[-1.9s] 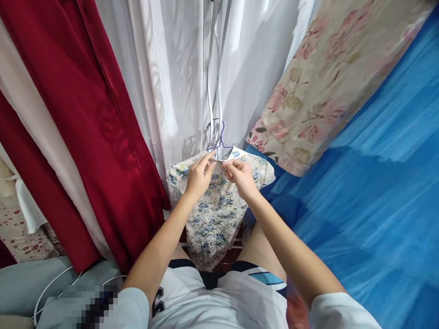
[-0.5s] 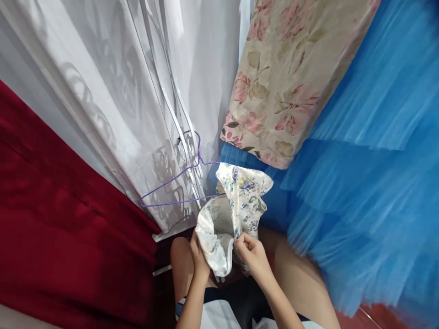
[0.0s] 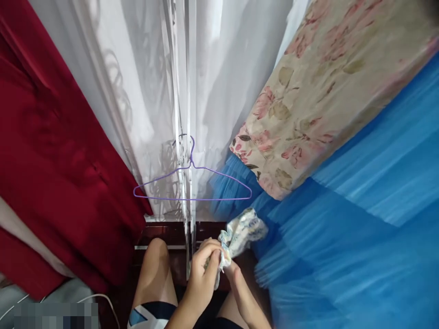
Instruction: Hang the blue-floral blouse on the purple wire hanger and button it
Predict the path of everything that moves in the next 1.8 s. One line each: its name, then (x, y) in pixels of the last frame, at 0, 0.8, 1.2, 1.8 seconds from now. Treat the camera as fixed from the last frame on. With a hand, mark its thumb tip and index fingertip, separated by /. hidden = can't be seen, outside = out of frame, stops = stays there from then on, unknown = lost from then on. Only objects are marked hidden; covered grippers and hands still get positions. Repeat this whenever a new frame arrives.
blue-floral blouse: (239, 236) (185, 263) (163, 230) (170, 231)
left hand: (219, 252)/(228, 260) (151, 239)/(145, 245) (132, 194)/(136, 194) (148, 181)/(163, 173)
right hand: (228, 267)/(216, 251) (217, 235)/(221, 241) (202, 199)/(204, 197) (200, 214)/(198, 218)

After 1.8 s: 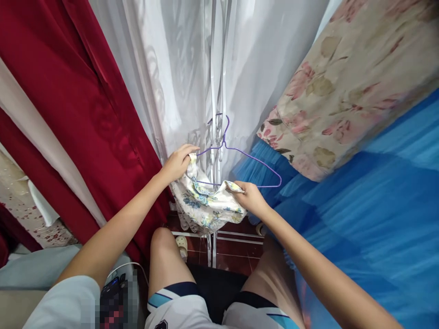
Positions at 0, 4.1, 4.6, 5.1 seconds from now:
purple wire hanger: (226, 163) hidden hidden (216, 151)

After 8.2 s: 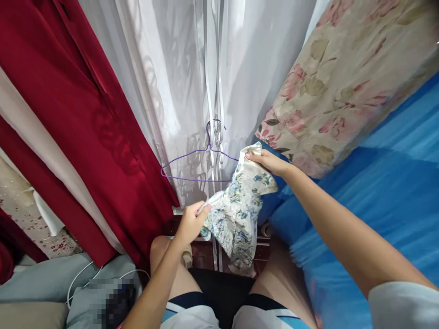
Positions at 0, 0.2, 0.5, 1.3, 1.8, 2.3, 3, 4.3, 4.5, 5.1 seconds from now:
blue-floral blouse: (240, 208) (223, 215) (211, 201) (226, 206) (164, 270) (238, 215) (227, 214) (224, 199) (226, 206) (230, 191)
purple wire hanger: (208, 162) (207, 164) (206, 156) (205, 145) (180, 206) (249, 142) (220, 156) (225, 156) stops
left hand: (210, 208)/(206, 218) (184, 209)/(177, 213) (160, 169)/(165, 168) (180, 164)/(177, 166) (220, 190)/(221, 195) (202, 193)/(212, 199) (190, 221)/(189, 215) (232, 245)/(240, 238) (220, 196)/(222, 186) (170, 172)/(173, 176)
right hand: (247, 157)/(248, 161) (240, 168)/(233, 161) (242, 168)/(235, 162) (261, 147)/(258, 154) (225, 210)/(220, 195) (290, 178)/(283, 179) (271, 207)/(274, 206) (228, 163)/(228, 173) (227, 174)/(227, 182) (219, 203)/(227, 212)

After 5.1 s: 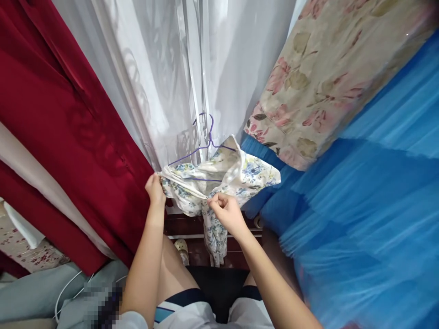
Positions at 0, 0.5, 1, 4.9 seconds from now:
blue-floral blouse: (219, 187) (239, 196) (267, 236) (194, 210)
left hand: (158, 172)/(162, 175) (222, 202)/(226, 203) (246, 228)/(247, 227) unknown
right hand: (209, 200)/(217, 209) (240, 217)/(243, 209) (261, 213)/(265, 220) (218, 230)/(216, 227)

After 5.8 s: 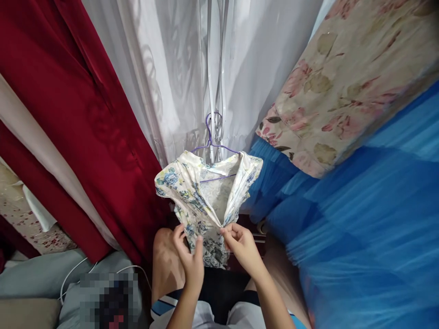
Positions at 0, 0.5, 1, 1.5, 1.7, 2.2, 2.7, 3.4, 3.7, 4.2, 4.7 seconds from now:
blue-floral blouse: (206, 201) (210, 198) (209, 206) (208, 191) (218, 198) (229, 242) (255, 227) (238, 208) (223, 207) (211, 194) (211, 200)
purple wire hanger: (211, 151) (211, 151) (211, 151) (211, 151) (211, 151) (211, 151) (211, 151) (206, 159) (205, 160) (203, 151) (208, 151)
left hand: (198, 235)/(185, 226) (216, 231)/(218, 238) (203, 178)/(207, 169) (147, 155)/(155, 155) (156, 178)/(168, 182) (236, 216)/(237, 208) (237, 237)/(235, 236) (208, 230)/(204, 231) (174, 195)/(176, 196) (156, 162)/(161, 163) (174, 153)/(172, 154)
right hand: (220, 229)/(225, 240) (218, 169)/(217, 179) (210, 170)/(211, 179) (204, 197)/(210, 205) (205, 213)/(210, 221) (227, 227)/(222, 227) (275, 187)/(272, 186) (237, 161)/(237, 166) (237, 161)/(230, 163) (233, 163)/(226, 166) (247, 167)/(246, 165)

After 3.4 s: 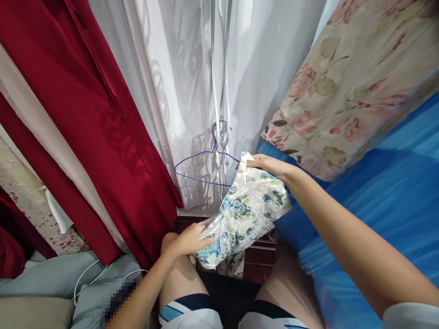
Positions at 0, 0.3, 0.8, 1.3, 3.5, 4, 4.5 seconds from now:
blue-floral blouse: (246, 212) (230, 211) (218, 198) (218, 204) (232, 222) (229, 214) (228, 215)
purple wire hanger: (213, 164) (211, 165) (208, 157) (212, 158) (228, 155) (232, 157) (232, 157)
left hand: (216, 234)/(212, 235) (181, 199)/(184, 200) (164, 167)/(169, 168) (182, 158)/(179, 159) (204, 232)/(199, 221) (217, 242)/(212, 232) (210, 239)/(206, 231)
right hand: (243, 165)/(243, 170) (243, 165)/(236, 167) (239, 167)/(232, 169) (254, 171)/(253, 169) (299, 175)/(286, 178) (234, 236)/(233, 245) (236, 236)/(241, 247)

